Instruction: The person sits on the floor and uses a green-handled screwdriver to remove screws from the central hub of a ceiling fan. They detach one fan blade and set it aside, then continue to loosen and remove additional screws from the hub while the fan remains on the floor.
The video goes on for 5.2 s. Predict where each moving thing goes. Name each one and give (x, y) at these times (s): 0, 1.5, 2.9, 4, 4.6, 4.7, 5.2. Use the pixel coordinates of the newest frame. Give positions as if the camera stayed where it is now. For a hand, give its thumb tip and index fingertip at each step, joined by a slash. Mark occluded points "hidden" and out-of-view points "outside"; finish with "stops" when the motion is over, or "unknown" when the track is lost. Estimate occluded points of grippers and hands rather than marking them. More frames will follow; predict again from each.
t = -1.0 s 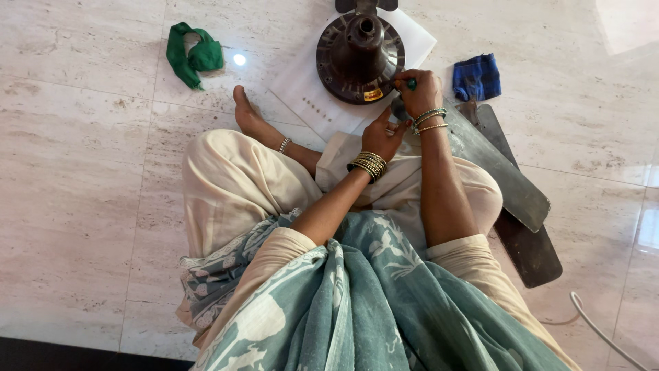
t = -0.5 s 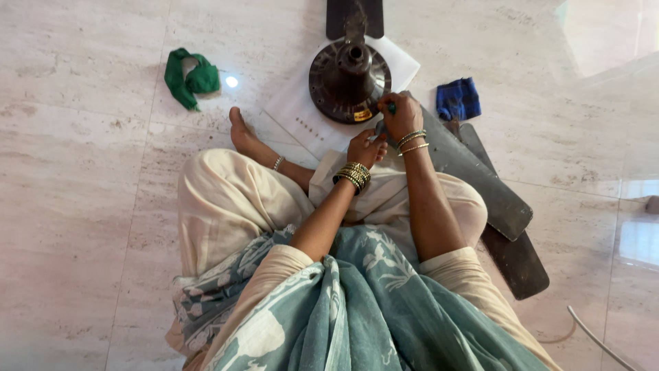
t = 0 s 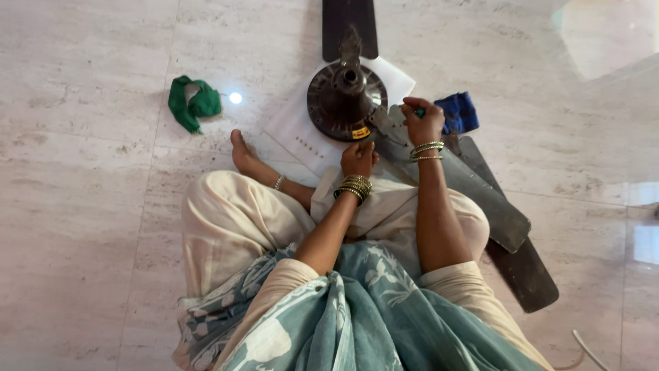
green-handled screwdriver: (419, 111) (401, 121) (394, 125) stops
left hand: (372, 144)/(372, 149) (384, 152)/(384, 152) stops
right hand: (402, 105)/(404, 100) (389, 119)/(389, 112) (381, 124)/(382, 119) stops

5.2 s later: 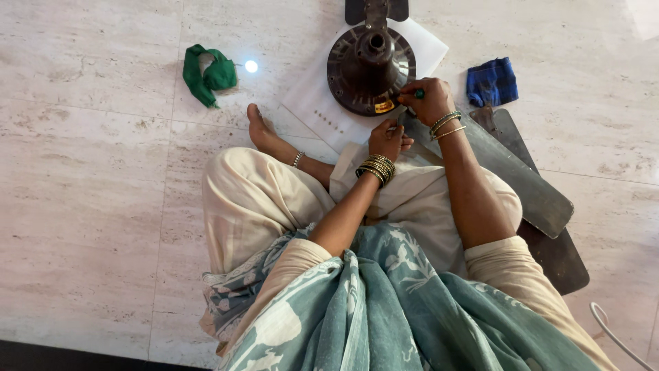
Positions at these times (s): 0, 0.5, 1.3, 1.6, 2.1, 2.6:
green-handled screwdriver: (418, 94) (418, 98) (422, 94) (454, 75) (443, 75) (441, 75)
dusty grey fan blade: (499, 170) (498, 171) (498, 169) (498, 169) (503, 155) (512, 143)
right hand: (400, 100)/(403, 91) (404, 100)/(401, 90) (409, 89)/(409, 82) (440, 67)/(442, 62) (427, 72)/(429, 65) (426, 72)/(426, 67)

